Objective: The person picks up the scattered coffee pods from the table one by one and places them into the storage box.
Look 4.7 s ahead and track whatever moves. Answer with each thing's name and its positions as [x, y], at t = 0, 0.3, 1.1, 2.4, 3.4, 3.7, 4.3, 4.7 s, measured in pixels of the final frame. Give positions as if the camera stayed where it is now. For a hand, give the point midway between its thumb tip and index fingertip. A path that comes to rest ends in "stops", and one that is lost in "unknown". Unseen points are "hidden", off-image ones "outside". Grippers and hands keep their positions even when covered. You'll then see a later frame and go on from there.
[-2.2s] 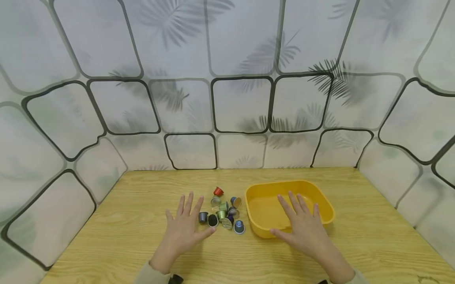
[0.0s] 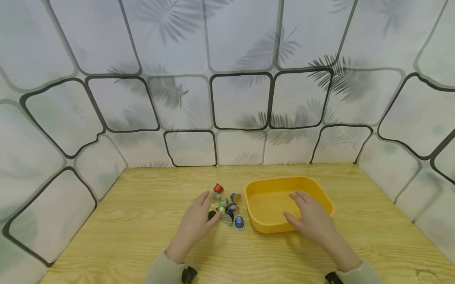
left hand: [218, 202] [225, 201] [243, 207] [257, 219] [252, 214] unknown
right hand: [286, 203] [293, 202] [308, 202] [315, 207] [315, 208] [315, 208] [318, 206] [322, 200]

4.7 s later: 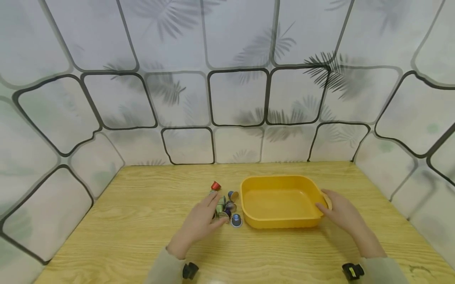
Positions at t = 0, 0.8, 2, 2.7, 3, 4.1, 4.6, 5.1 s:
dark gray-blue coffee pod: [200, 210] [200, 210] [200, 210] [202, 209] [202, 210] [201, 210] [202, 199] [209, 194]
left hand: [224, 205] [211, 198] [209, 202] [206, 207] [205, 210] [203, 212] [206, 199] [212, 195]

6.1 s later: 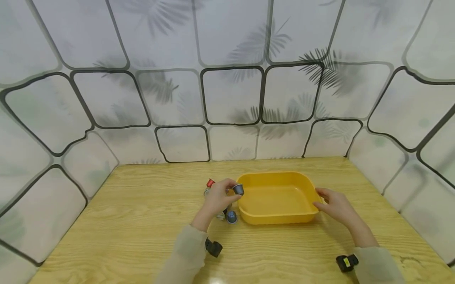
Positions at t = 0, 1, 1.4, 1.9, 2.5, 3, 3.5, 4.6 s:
dark gray-blue coffee pod: [239, 189] [278, 195] [288, 197] [300, 198] [301, 199] [301, 202] [301, 206] [300, 207]
left hand: [240, 191] [279, 196] [290, 198] [302, 200] [303, 201] [302, 206] [300, 207] [298, 207]

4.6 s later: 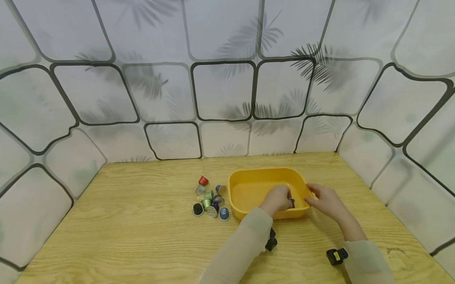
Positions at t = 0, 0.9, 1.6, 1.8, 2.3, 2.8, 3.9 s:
left hand: [290, 203] [290, 203] [288, 197] [285, 192] [273, 184] [252, 181] [223, 184]

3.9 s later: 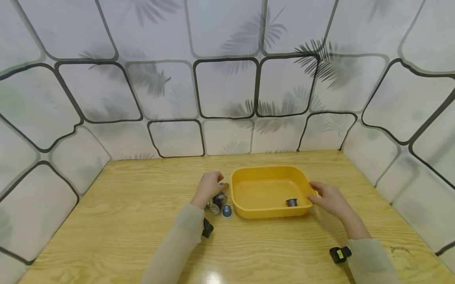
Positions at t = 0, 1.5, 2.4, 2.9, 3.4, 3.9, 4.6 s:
blue and bronze coffee pod: [224, 186] [224, 182] [221, 177] [222, 175] [228, 173] [237, 171] [247, 174]
left hand: [225, 182] [226, 186] [225, 177] [227, 175] [233, 172] [241, 171] [251, 175]

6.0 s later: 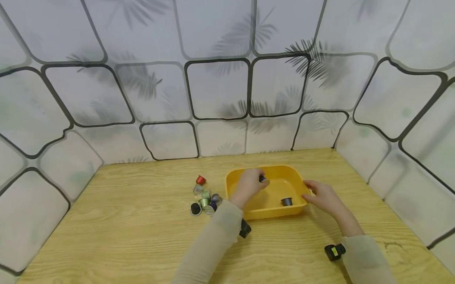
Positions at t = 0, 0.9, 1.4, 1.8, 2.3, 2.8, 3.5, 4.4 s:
blue and bronze coffee pod: [262, 178] [276, 182] [282, 185] [282, 187] [282, 191] [282, 195] stops
left hand: [266, 180] [280, 182] [285, 185] [286, 186] [283, 189] [281, 193] stops

